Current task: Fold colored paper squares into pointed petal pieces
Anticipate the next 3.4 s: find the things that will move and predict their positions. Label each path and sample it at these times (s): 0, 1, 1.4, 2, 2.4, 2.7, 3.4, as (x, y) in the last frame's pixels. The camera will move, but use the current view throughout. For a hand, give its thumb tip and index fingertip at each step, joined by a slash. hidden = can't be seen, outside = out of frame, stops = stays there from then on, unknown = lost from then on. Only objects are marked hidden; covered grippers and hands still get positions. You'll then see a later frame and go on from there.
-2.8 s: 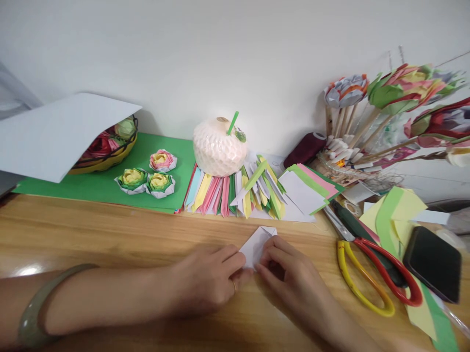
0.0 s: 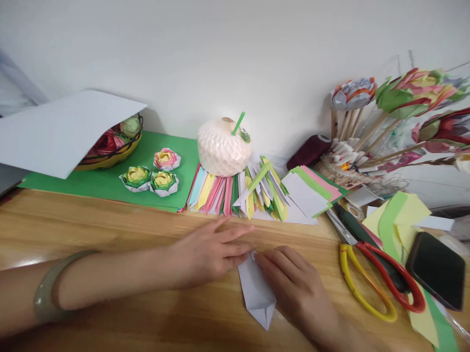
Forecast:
white folded paper piece: (256, 286) (250, 270) (242, 258) (252, 256) (252, 252) stops
left hand: (237, 260)/(251, 259) (232, 267)/(238, 253) (228, 264)/(229, 255) (241, 258)/(233, 263) (236, 254)/(234, 264) (239, 253)/(235, 260) (235, 249)/(234, 259)
right hand: (266, 270)/(251, 261) (297, 255)/(282, 258) (270, 264)/(257, 256) (279, 270)/(270, 267) (274, 261)/(270, 268) (271, 260)/(273, 270) (270, 255)/(273, 266)

